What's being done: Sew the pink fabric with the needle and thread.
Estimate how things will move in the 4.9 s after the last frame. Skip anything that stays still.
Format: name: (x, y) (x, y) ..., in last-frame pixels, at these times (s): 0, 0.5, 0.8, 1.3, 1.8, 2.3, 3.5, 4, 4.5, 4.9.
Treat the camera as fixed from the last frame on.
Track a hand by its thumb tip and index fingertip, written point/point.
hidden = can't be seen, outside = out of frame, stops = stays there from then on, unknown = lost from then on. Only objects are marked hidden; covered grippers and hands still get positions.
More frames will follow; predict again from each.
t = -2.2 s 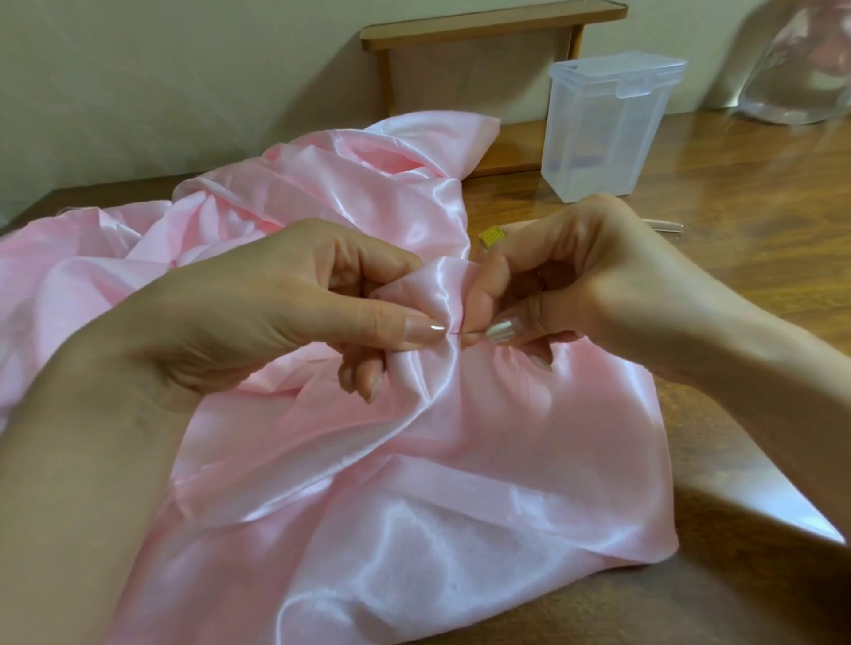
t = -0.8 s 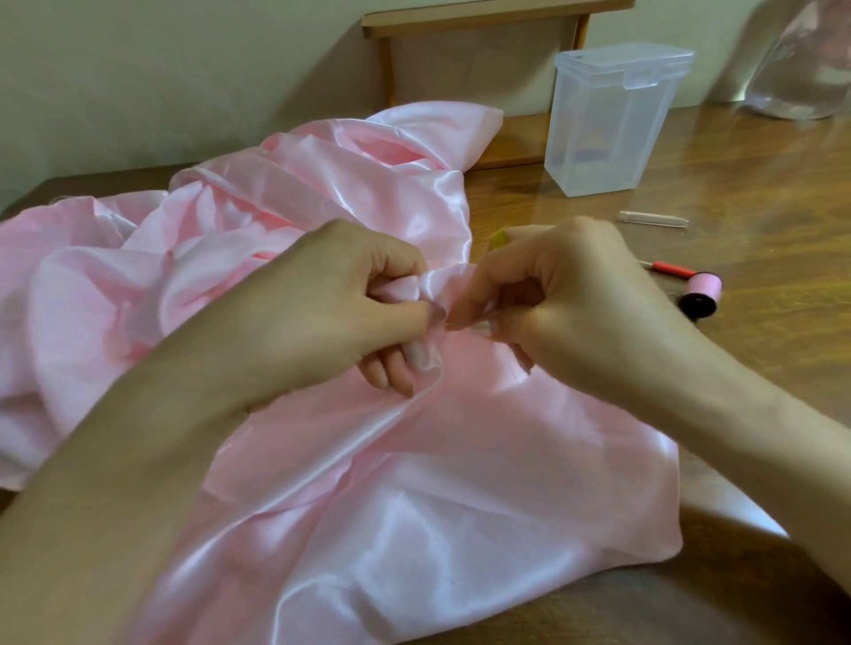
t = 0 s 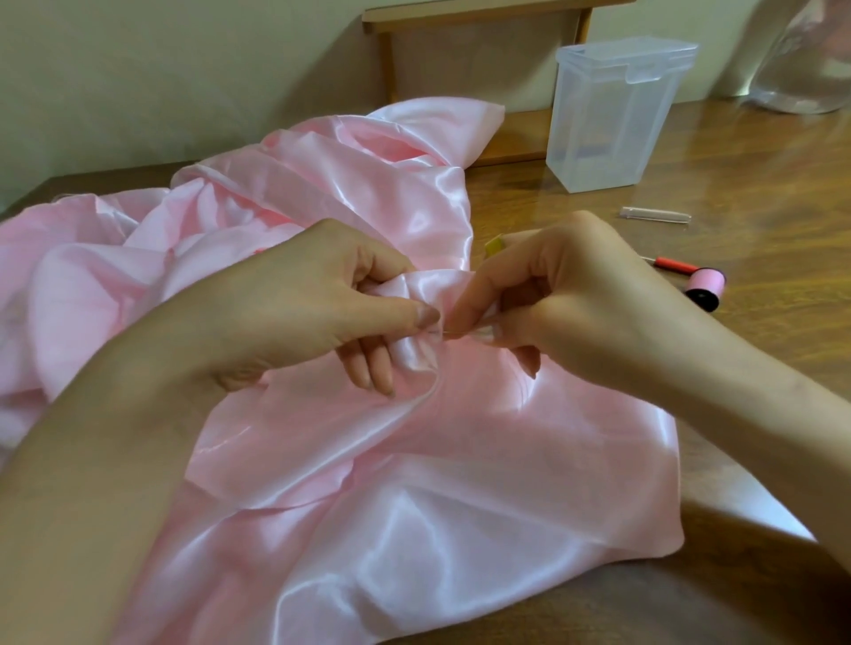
pink satin fabric: (386, 406) (384, 405) (385, 406) (386, 403) (382, 403) (382, 407) (380, 402) (376, 391) (369, 384) (366, 388)
threaded sewing needle: (443, 334) (440, 332) (439, 321) (455, 315) (447, 318) (443, 337) (453, 316) (445, 306) (437, 304) (440, 315)
left hand: (436, 322)/(418, 344) (430, 318)/(411, 335) (432, 305)/(411, 327) (432, 319)/(424, 315) (448, 361)/(398, 346) (436, 342)/(406, 350) (429, 316)/(410, 320) (443, 323)/(398, 326) (443, 328)/(406, 304) (426, 356)/(448, 303)
right hand: (490, 328)/(446, 337) (483, 325)/(436, 327) (491, 315)/(439, 325) (486, 316)/(458, 323) (456, 324)/(495, 323) (448, 345)/(463, 341) (460, 315)/(476, 324) (449, 302)/(463, 300) (449, 299)/(460, 303) (446, 324)/(446, 327)

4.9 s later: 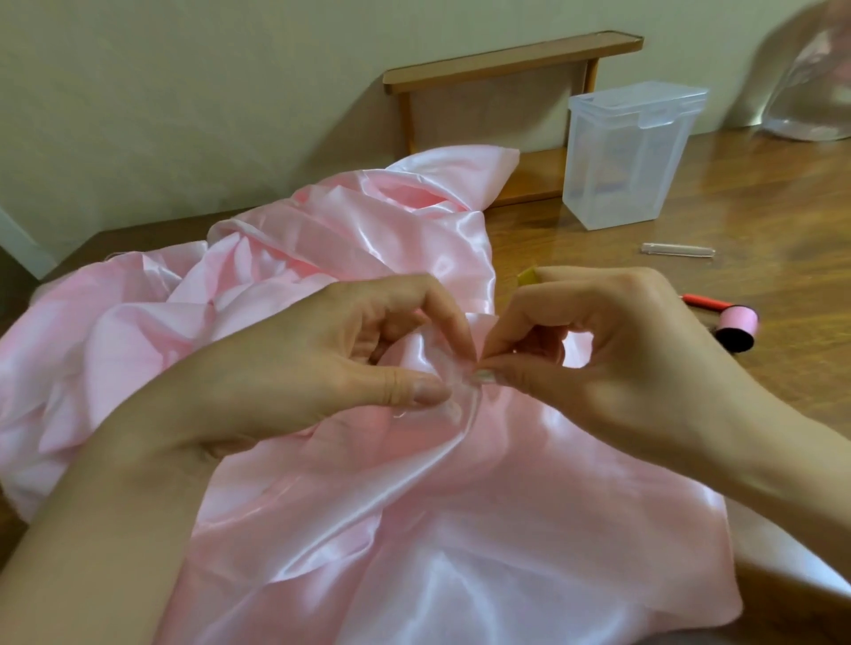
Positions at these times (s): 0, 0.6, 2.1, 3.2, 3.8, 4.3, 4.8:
pink satin fabric: (406, 446) (386, 414) (409, 433) (413, 438) (413, 431) stops
threaded sewing needle: (475, 370) (471, 323) (489, 343) (482, 393) (508, 379) (502, 371) (497, 364)
left hand: (463, 413)/(483, 360) (453, 395)/(495, 310) (477, 416)/(494, 340) (481, 396)/(489, 340) (521, 375)/(475, 309) unknown
right hand: (481, 379)/(480, 381) (500, 334)/(504, 338) (518, 348)/(529, 362) (482, 398)/(498, 395) (551, 281)/(506, 239) unknown

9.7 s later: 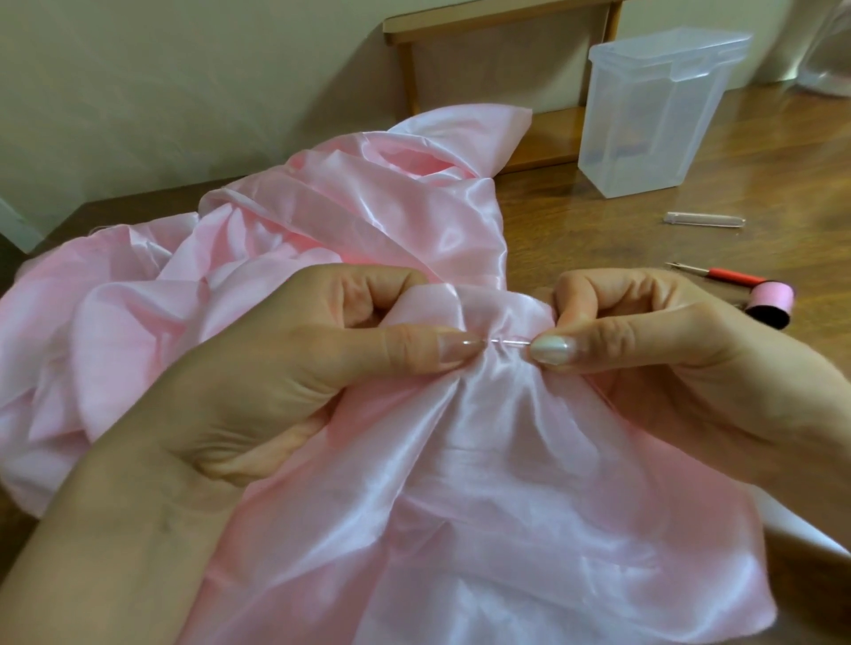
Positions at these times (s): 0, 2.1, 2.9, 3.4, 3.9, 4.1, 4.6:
threaded sewing needle: hidden (502, 362) (502, 347) stops

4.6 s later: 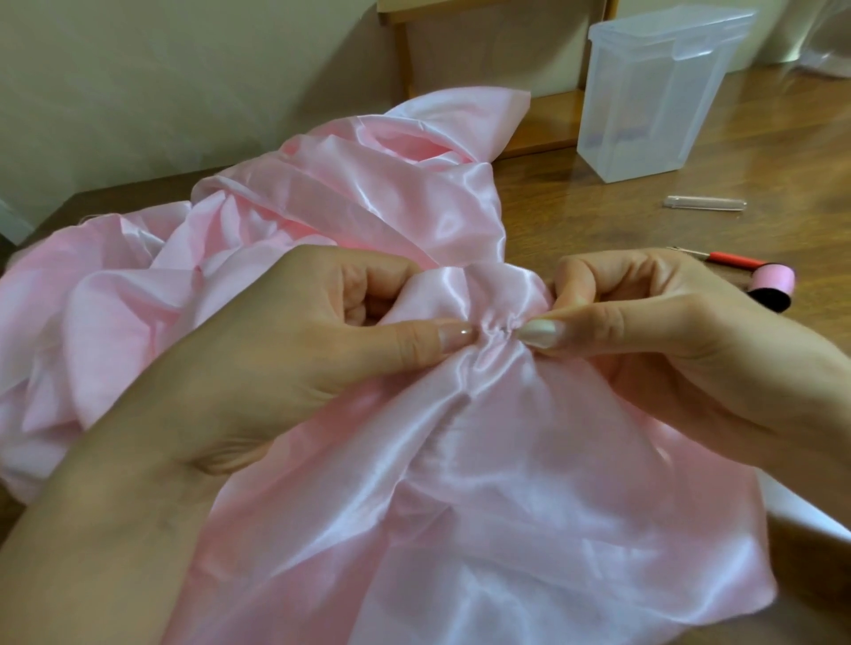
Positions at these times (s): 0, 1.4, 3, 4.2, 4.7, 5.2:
left hand: (490, 363)/(501, 317) (483, 355)/(461, 311) unknown

